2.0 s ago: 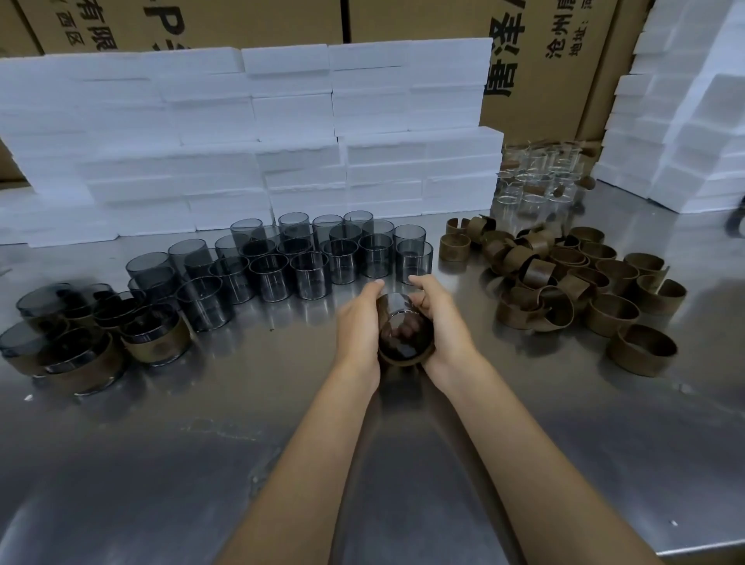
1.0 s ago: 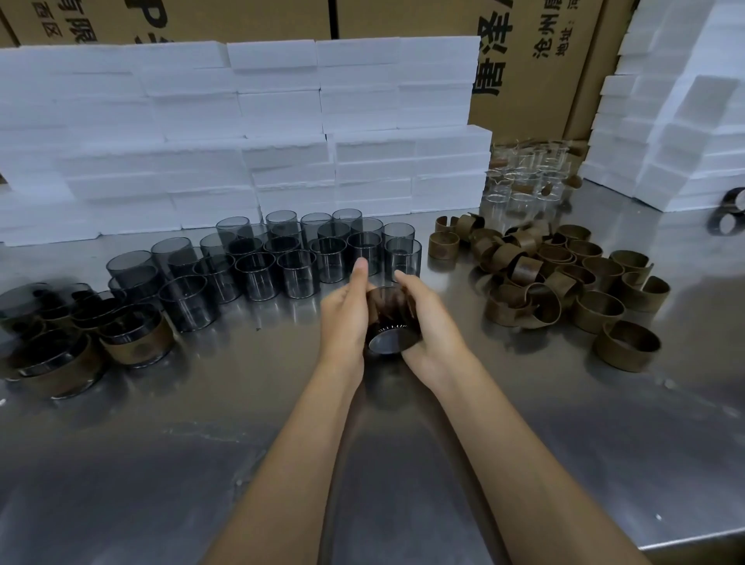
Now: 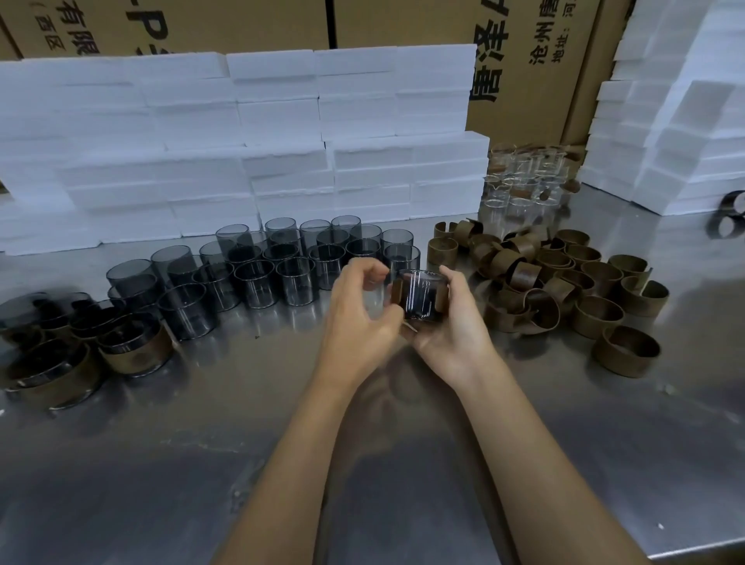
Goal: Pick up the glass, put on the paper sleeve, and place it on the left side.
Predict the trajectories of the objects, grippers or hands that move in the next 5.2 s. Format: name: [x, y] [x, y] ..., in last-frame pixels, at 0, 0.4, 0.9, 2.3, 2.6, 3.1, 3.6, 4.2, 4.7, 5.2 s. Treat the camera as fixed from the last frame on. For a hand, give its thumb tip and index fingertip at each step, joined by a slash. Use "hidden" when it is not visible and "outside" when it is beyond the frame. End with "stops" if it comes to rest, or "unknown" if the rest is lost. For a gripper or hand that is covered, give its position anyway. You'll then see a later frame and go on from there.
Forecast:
smoky ribbed glass: [419, 296] [403, 271] [372, 276] [224, 334] [179, 332] [108, 329] [110, 336] stops
brown paper sleeve: [419, 298] [403, 270] [372, 275] hidden hidden hidden [115, 347] stops
smoky ribbed glass: [186, 311] [186, 311] [186, 311] [186, 311] [186, 311] [186, 311] [220, 300] [392, 307] [376, 292] [387, 287]
smoky glass with brown sleeve: [135, 345] [135, 345] [135, 345] [135, 345] [107, 347] [43, 358] [47, 352] stops
smoky glass with brown sleeve: [55, 374] [55, 374] [55, 374] [55, 374] [55, 374] outside outside stops
smoky glass with brown sleeve: [5, 358] [5, 358] [5, 358] [5, 358] [5, 358] outside stops
left hand: [394, 305]/[391, 273] [405, 292]/[384, 256] [345, 260]/[381, 261] [256, 329]/[201, 316] [201, 332]/[144, 313] [153, 329]/[116, 297] [253, 303]/[251, 301] [386, 290]/[382, 272] [394, 285]/[370, 285] [384, 271]/[396, 280]
right hand: [436, 267]/[402, 279] [430, 261]/[407, 264] [396, 275]/[383, 262] [381, 294]/[379, 288] [387, 296]/[382, 294] [391, 295]/[382, 294] [387, 297]/[379, 295] [413, 275]/[368, 294] [387, 274]/[373, 288] [415, 258]/[362, 289]

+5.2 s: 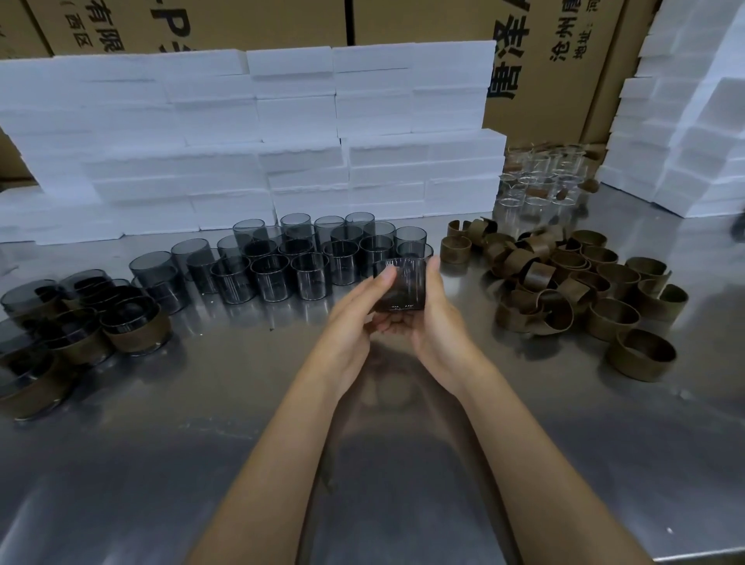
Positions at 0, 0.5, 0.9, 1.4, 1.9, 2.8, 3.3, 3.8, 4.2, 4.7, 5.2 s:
smoky ribbed glass: [400, 284] [396, 286] [396, 293] [393, 294] [398, 293] [383, 281] [390, 286] [396, 302] [393, 300] [367, 296] [391, 302]
brown paper sleeve: [519, 313] [519, 313] [519, 313] [519, 313] [519, 313] [519, 313] [519, 313] [527, 314] [457, 291] [387, 282] [407, 301]
brown paper sleeve: [553, 312] [553, 312] [553, 312] [553, 312] [553, 312] [553, 312] [553, 312] [554, 313] [512, 306] [460, 295] [460, 295]
left hand: [397, 269]/[408, 277] [372, 277]/[378, 271] [392, 277]/[387, 268] [417, 308]/[395, 273] [380, 277]/[397, 263] [352, 266]/[362, 248] [380, 266]/[397, 261] [391, 281]/[389, 272] [386, 279]/[382, 267] [388, 282]/[361, 266] [413, 302]/[394, 269]
right hand: [429, 257]/[375, 286] [417, 257]/[372, 280] [419, 273]/[395, 290] [413, 279]/[395, 287] [417, 279]/[402, 283] [357, 300]/[376, 269] [392, 273]/[390, 267] [472, 303]/[492, 274] [454, 303]/[451, 282] [378, 299]/[369, 296] [416, 255]/[417, 256]

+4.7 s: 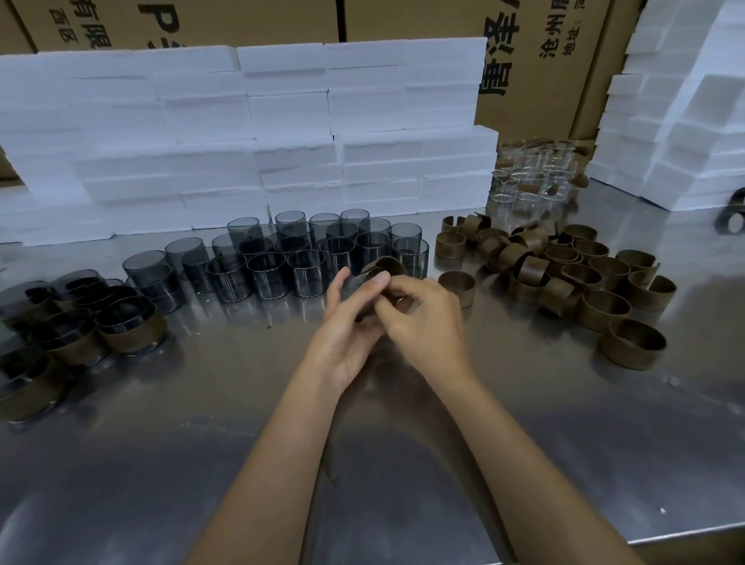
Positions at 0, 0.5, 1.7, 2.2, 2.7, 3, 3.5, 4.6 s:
smoky ribbed glass: [367, 291] [391, 296] [415, 302] [415, 299] [397, 323] [398, 321] [399, 328] [397, 344]
brown paper sleeve: [385, 277] [406, 297] [422, 308] [418, 308] [396, 335] [399, 338] [398, 328] [396, 334]
left hand: [386, 277]/[358, 262] [412, 296]/[391, 264] [425, 313]/[413, 281] [410, 289]/[412, 286] [356, 277]/[384, 304] [373, 278]/[391, 293] [379, 266]/[395, 293] [374, 269]/[370, 321]
right hand: [377, 294]/[367, 292] [413, 250]/[414, 252] [446, 247]/[407, 291] [441, 254]/[413, 277] [400, 279]/[388, 291] [402, 276]/[392, 292] [390, 283]/[393, 294] [392, 293]/[404, 306]

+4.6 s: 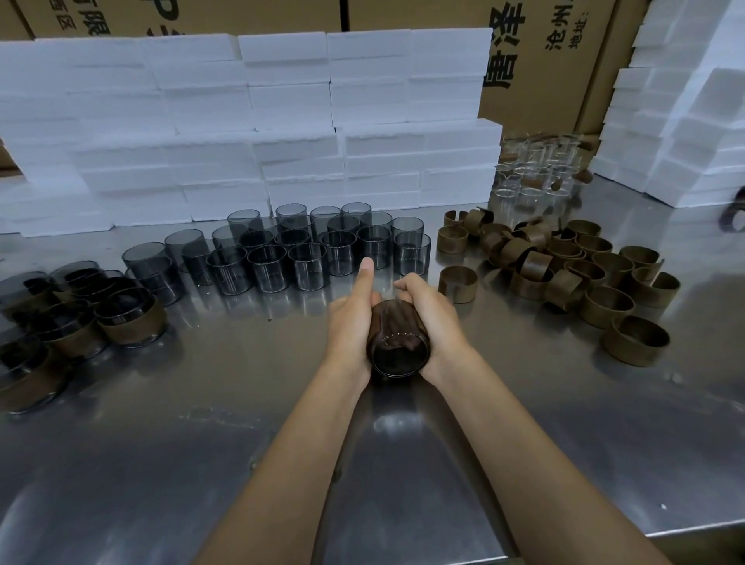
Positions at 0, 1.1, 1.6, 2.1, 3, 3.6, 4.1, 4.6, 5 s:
smoky ribbed glass: [398, 338] [439, 300] [434, 297] [415, 275] [395, 274] [247, 305] [175, 311] [108, 302] [111, 303]
brown paper sleeve: [398, 327] [440, 299] [434, 296] [414, 273] [394, 276] hidden hidden hidden hidden
smoky glass with brown sleeve: [72, 331] [72, 331] [72, 331] [72, 331] [72, 331] [72, 331] [72, 331] outside outside
left hand: [375, 262]/[372, 314] [430, 328]/[422, 280] [431, 323]/[410, 284] [419, 310]/[398, 259] [422, 292]/[378, 242] [273, 304]/[222, 275] [206, 310]/[176, 302] [133, 320]/[110, 296] [162, 289]/[148, 288]
right hand: [393, 287]/[405, 300] [446, 256]/[410, 282] [452, 266]/[417, 283] [435, 269]/[394, 280] [408, 278]/[397, 275] [413, 280]/[398, 279] [417, 281]/[401, 282] [419, 284]/[402, 283] [412, 284]/[396, 284]

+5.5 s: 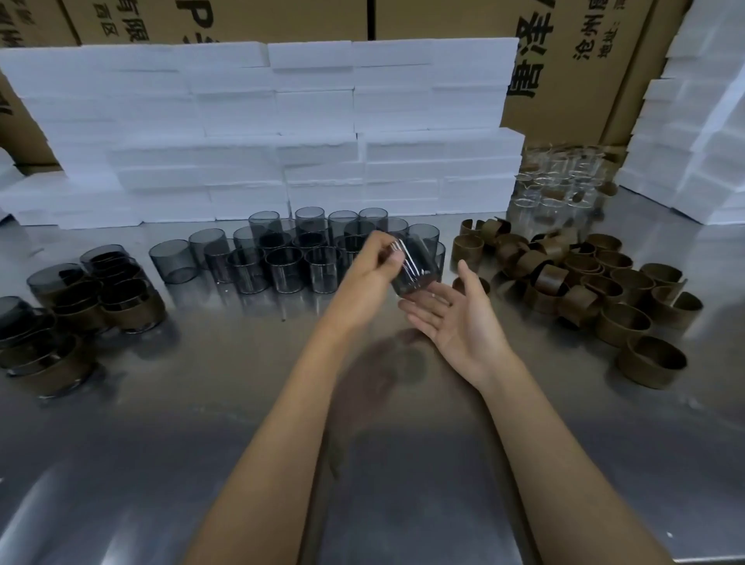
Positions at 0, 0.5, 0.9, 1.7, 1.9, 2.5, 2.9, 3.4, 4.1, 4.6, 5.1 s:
smoky ribbed glass: [411, 264] [427, 283] [402, 278] [393, 272] [391, 279] [409, 280] [392, 279] [407, 279] [392, 278] [409, 277] [394, 264]
left hand: [398, 254]/[404, 258] [406, 280]/[408, 273] [415, 254]/[424, 280] [375, 258]/[383, 264] [382, 242]/[408, 268] [392, 258]/[405, 268] [370, 256]/[398, 256] [385, 255]/[399, 240] [420, 268]/[396, 256] [394, 266]/[403, 243] [387, 252]/[377, 221]
right hand: [456, 264]/[413, 281] [446, 267]/[416, 276] [412, 263]/[403, 272] [419, 262]/[397, 264] [391, 265]/[386, 265] [433, 261]/[408, 251] [407, 262]/[382, 273] [430, 263]/[403, 258] [417, 268]/[398, 270] [430, 262]/[405, 272] [404, 260]/[411, 255]

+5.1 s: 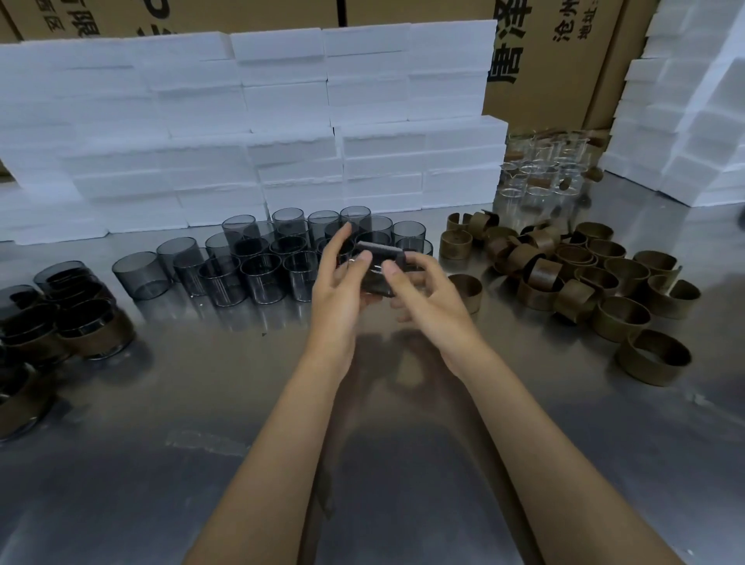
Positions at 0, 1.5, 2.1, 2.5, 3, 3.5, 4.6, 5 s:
smoky ribbed glass: [376, 268] [375, 292] [378, 278] [394, 285] [407, 287] [410, 313] [408, 317] [412, 305]
brown paper sleeve: [464, 292] [435, 301] [405, 274] [413, 287] [407, 301] [410, 320] [408, 306] [411, 303]
left hand: [367, 256]/[355, 223] [371, 268]/[377, 268] [409, 270]/[386, 257] [422, 277]/[405, 260] [400, 253]/[408, 264] [397, 274]/[413, 284] [381, 253]/[383, 299] [389, 239]/[393, 298]
right hand: [386, 264]/[394, 258] [443, 289]/[439, 288] [414, 270]/[398, 254] [413, 235]/[377, 269] [427, 237]/[400, 271] [415, 271]/[409, 288] [415, 257]/[432, 296] [400, 266]/[374, 284]

